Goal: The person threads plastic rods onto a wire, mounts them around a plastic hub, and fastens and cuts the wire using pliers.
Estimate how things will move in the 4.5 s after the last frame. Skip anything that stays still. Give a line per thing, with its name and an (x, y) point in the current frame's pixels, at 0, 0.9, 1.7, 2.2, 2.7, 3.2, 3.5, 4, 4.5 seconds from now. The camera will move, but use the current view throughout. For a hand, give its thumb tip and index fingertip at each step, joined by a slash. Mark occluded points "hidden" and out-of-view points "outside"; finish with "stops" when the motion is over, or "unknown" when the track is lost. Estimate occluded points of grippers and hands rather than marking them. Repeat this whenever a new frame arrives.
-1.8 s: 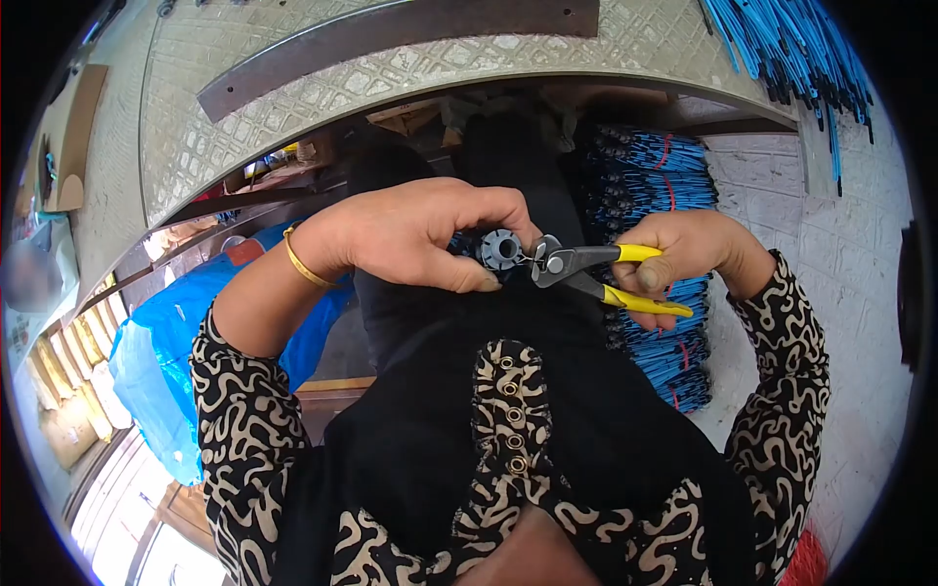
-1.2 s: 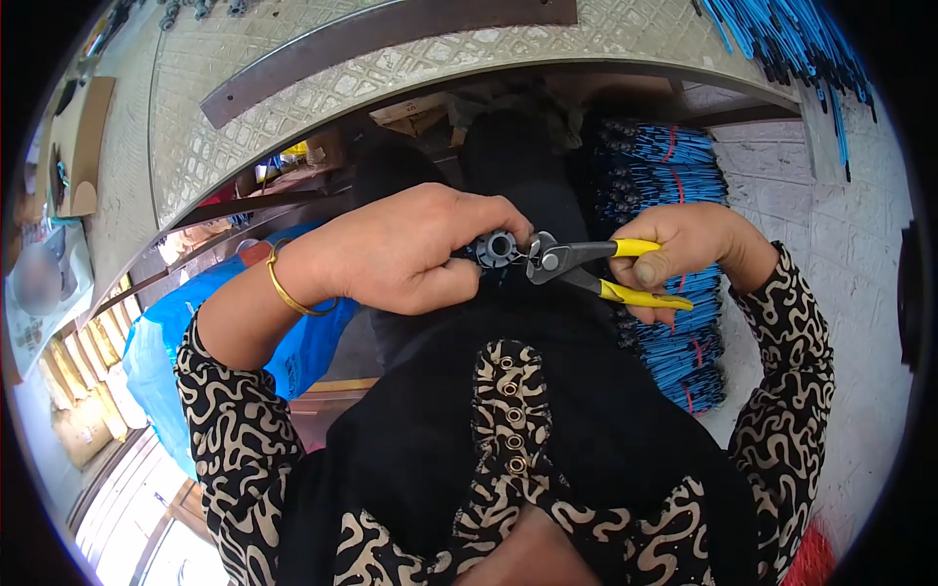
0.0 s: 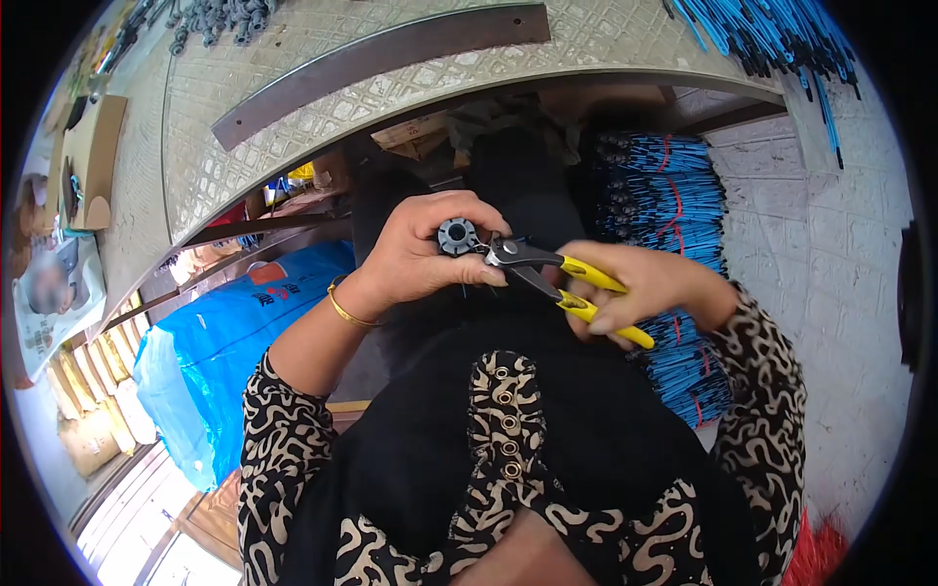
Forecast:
yellow-handled pliers: (545, 274) (544, 269) (548, 301) (516, 302) (528, 276) (532, 298) (537, 288) (537, 273) (524, 229)
wired bundle of blue rods with gray hub: (459, 240) (452, 229) (448, 257) (430, 254) (439, 251) (451, 263) (453, 266) (448, 257) (442, 228)
left hand: (501, 284)/(501, 238) (487, 273)/(492, 229) (478, 303)/(491, 255) (459, 310)/(473, 250) (472, 302)/(487, 236) (478, 327)/(504, 254) (486, 329)/(502, 265) (492, 292)/(494, 259) (490, 245)/(487, 204)
right hand: (582, 319)/(560, 296) (584, 326)/(550, 251) (597, 340)/(541, 318) (572, 318)/(518, 341) (568, 312)/(534, 274) (568, 316)/(578, 344) (577, 305)/(578, 324) (563, 308)/(567, 307) (564, 270)/(580, 244)

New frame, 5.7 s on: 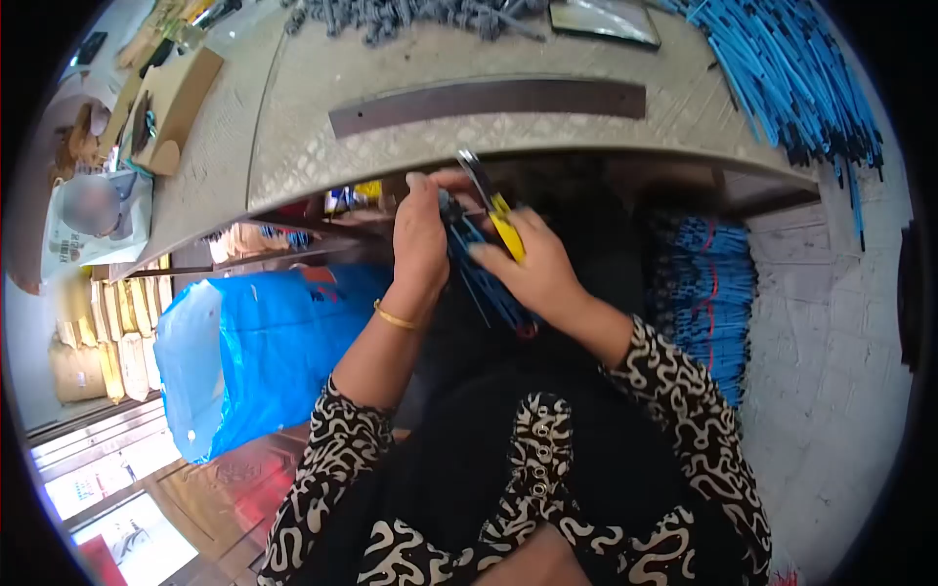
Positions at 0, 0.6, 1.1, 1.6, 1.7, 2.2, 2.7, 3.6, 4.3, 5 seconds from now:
yellow-handled pliers: (494, 208) (486, 206) (483, 222) (502, 235) (515, 233) (513, 261) (562, 312) (538, 315) (564, 302) (564, 314)
wired bundle of blue rods with gray hub: (476, 268) (470, 273) (467, 275) (481, 305) (484, 301) (493, 292) (490, 298) (484, 302) (496, 295) (500, 282)
left hand: (413, 172)/(469, 181) (447, 218)/(461, 193) (487, 283)/(473, 235) (474, 303)/(464, 283) (478, 305)/(468, 286) (502, 295)/(495, 278) (508, 311)/(499, 282) (504, 324)/(493, 298) (513, 313)/(511, 293) (526, 311)/(510, 281)
right hand: (481, 251)/(493, 228) (468, 248)/(481, 234) (467, 274)/(480, 232) (498, 288)/(500, 275) (508, 283)/(509, 265) (532, 312)/(529, 284) (588, 350)/(585, 333) (541, 336)/(539, 342) (584, 342)/(594, 320) (571, 348)/(585, 343)

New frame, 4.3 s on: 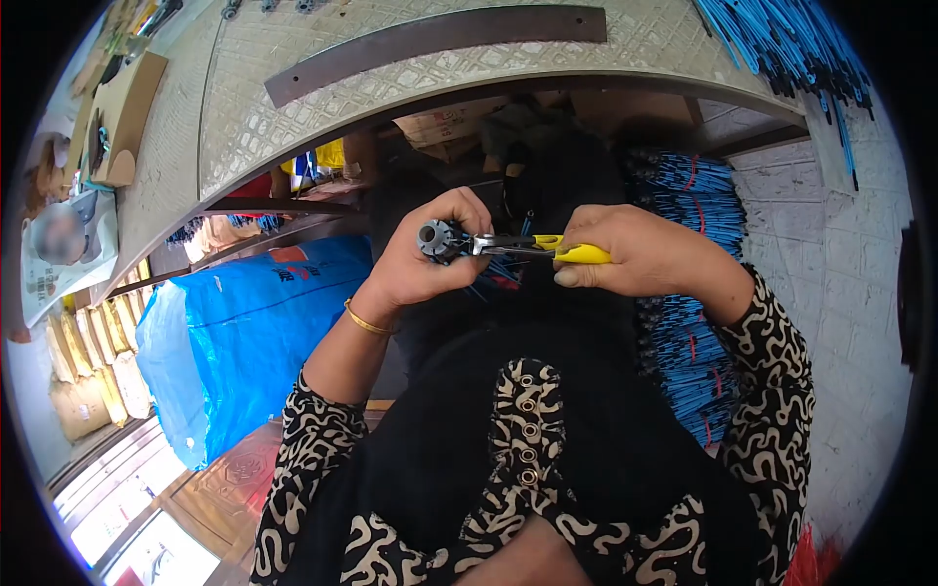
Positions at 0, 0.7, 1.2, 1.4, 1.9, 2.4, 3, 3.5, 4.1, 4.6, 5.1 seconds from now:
yellow-handled pliers: (536, 246) (537, 259) (556, 262) (551, 242) (558, 193) (554, 242) (557, 256) (561, 256) (563, 288) (585, 259) (584, 252)
wired bundle of blue rods with gray hub: (457, 245) (459, 230) (471, 223) (473, 203) (469, 188) (470, 194) (477, 202) (485, 202) (499, 228) (498, 235) (499, 227)
left hand: (479, 263)/(474, 241) (491, 258)/(472, 228) (511, 268)/(510, 215) (515, 242)/(511, 206) (506, 226)/(511, 185) (501, 238)/(515, 183) (505, 254)/(514, 208) (515, 255)/(522, 210) (521, 292)/(542, 231) (536, 278)/(544, 243) (537, 269)/(547, 237)
right hand: (563, 288)/(572, 264) (548, 296)/(565, 290) (594, 263)/(573, 311) (594, 275)/(565, 247) (611, 246)/(583, 206) (595, 264)/(562, 271) (602, 285)/(555, 282) (603, 301)/(566, 280) (588, 295)/(585, 331) (621, 279)/(611, 295) (613, 279)/(608, 281)

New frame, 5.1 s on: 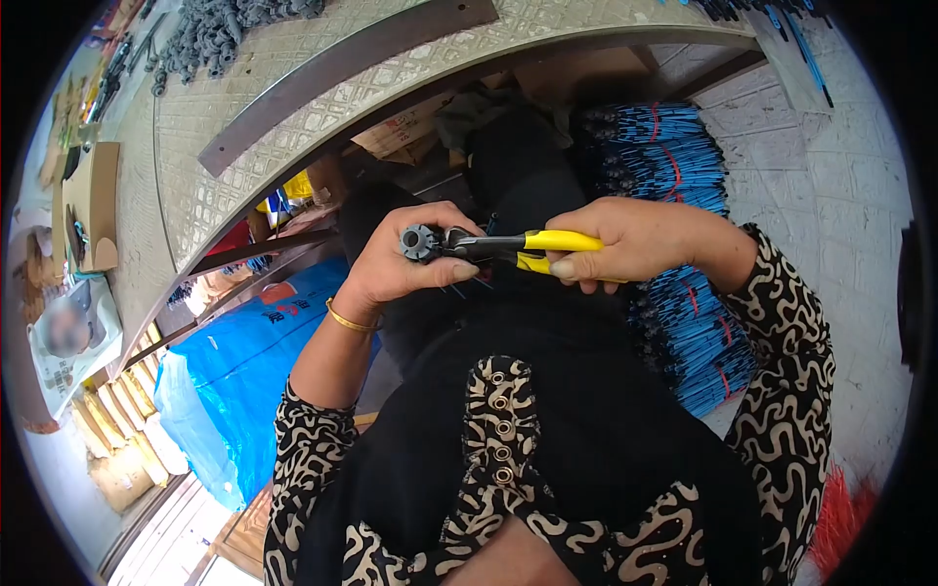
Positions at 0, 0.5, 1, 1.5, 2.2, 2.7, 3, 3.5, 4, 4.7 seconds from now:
yellow-handled pliers: (519, 248) (519, 256) (513, 256) (514, 242) (493, 229) (487, 227) (488, 227) (480, 228) (480, 224) (474, 245)
wired bundle of blue rods with gray hub: (425, 245) (429, 248) (425, 245) (417, 244) (409, 240) (407, 246) (410, 247) (400, 245) (397, 243) (401, 257)
left hand: (472, 278)/(478, 242) (474, 278)/(482, 245) (472, 266)/(474, 238) (467, 263)/(468, 229) (455, 254)/(459, 205) (450, 265)/(463, 211) (451, 268)/(466, 212) (450, 264)/(458, 207) (441, 259)/(447, 214) (442, 275)/(452, 237)
right hand: (551, 272)/(555, 270) (552, 283)/(547, 273) (535, 287)/(546, 277) (546, 280)/(568, 257) (555, 259)/(538, 233) (555, 228)/(531, 199) (560, 230)/(533, 197) (557, 236)/(538, 211) (546, 229)/(549, 217) (545, 252)/(542, 229)

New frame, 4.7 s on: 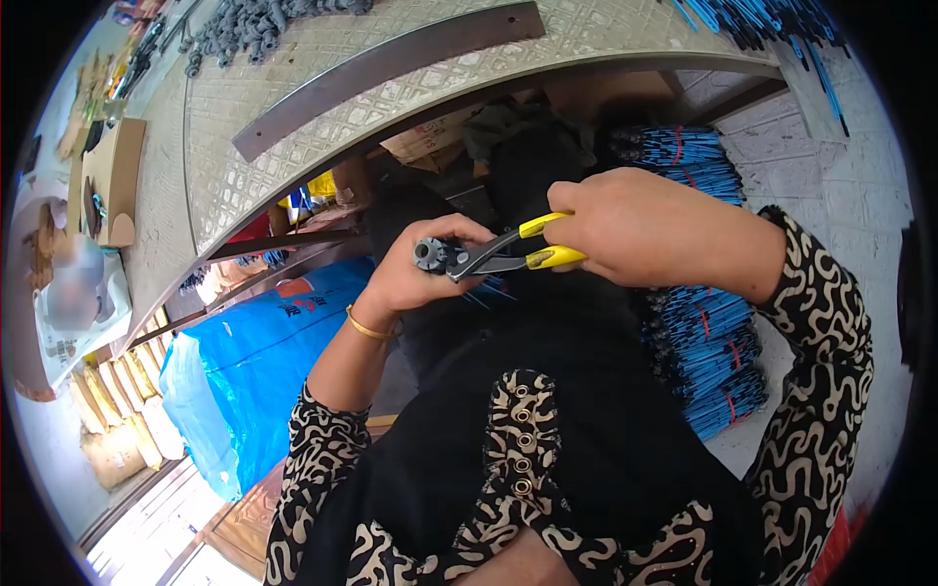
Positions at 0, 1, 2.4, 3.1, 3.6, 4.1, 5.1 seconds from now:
yellow-handled pliers: (513, 251) (645, 13) stops
wired bundle of blue rods with gray hub: (435, 258) (366, 277) (358, 354) (419, 365) (425, 371) (430, 320) (462, 296)
left hand: (475, 279)/(487, 243) (212, 254)/(224, 212) (316, 335)/(322, 341) (384, 356)/(396, 342) (391, 388)/(399, 365) (379, 316)/(417, 277) (289, 1)/outside
right hand: (580, 262)/(578, 240) (504, 220)/(481, 157) (420, 357)/(372, 275) (436, 362)/(437, 343) (455, 360)/(449, 341) (438, 322)/(438, 310) (465, 308)/(429, 295)

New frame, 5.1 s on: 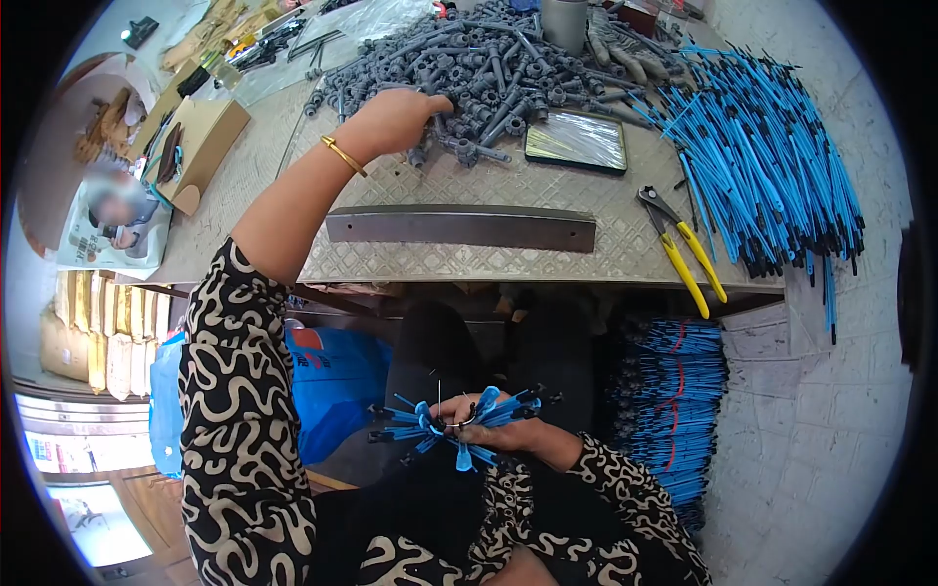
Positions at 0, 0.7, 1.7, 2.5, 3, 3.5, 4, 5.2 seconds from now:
wired bundle of blue rods with gray hub: (457, 426) (445, 446) (416, 449) (429, 445) (426, 448) (422, 464) (420, 467) (423, 491)
gray slotted plastic hub: hidden (413, 288) (412, 431) (412, 435) (410, 439) (410, 449) (410, 451) (426, 490)
left hand: (418, 119)/(445, 110) (403, 299)/(408, 274) (404, 441)/(408, 427) (398, 457)/(411, 428) (408, 458)/(403, 432) (409, 461)/(403, 441) (409, 467)/(409, 443) (401, 485)/(448, 441)
right hand: (456, 435)/(434, 416) (447, 453)/(426, 430) (423, 455)/(419, 433) (428, 448)/(423, 428) (426, 448)/(426, 427) (434, 455)/(430, 437) (427, 456)/(431, 443) (437, 480)/(416, 460)

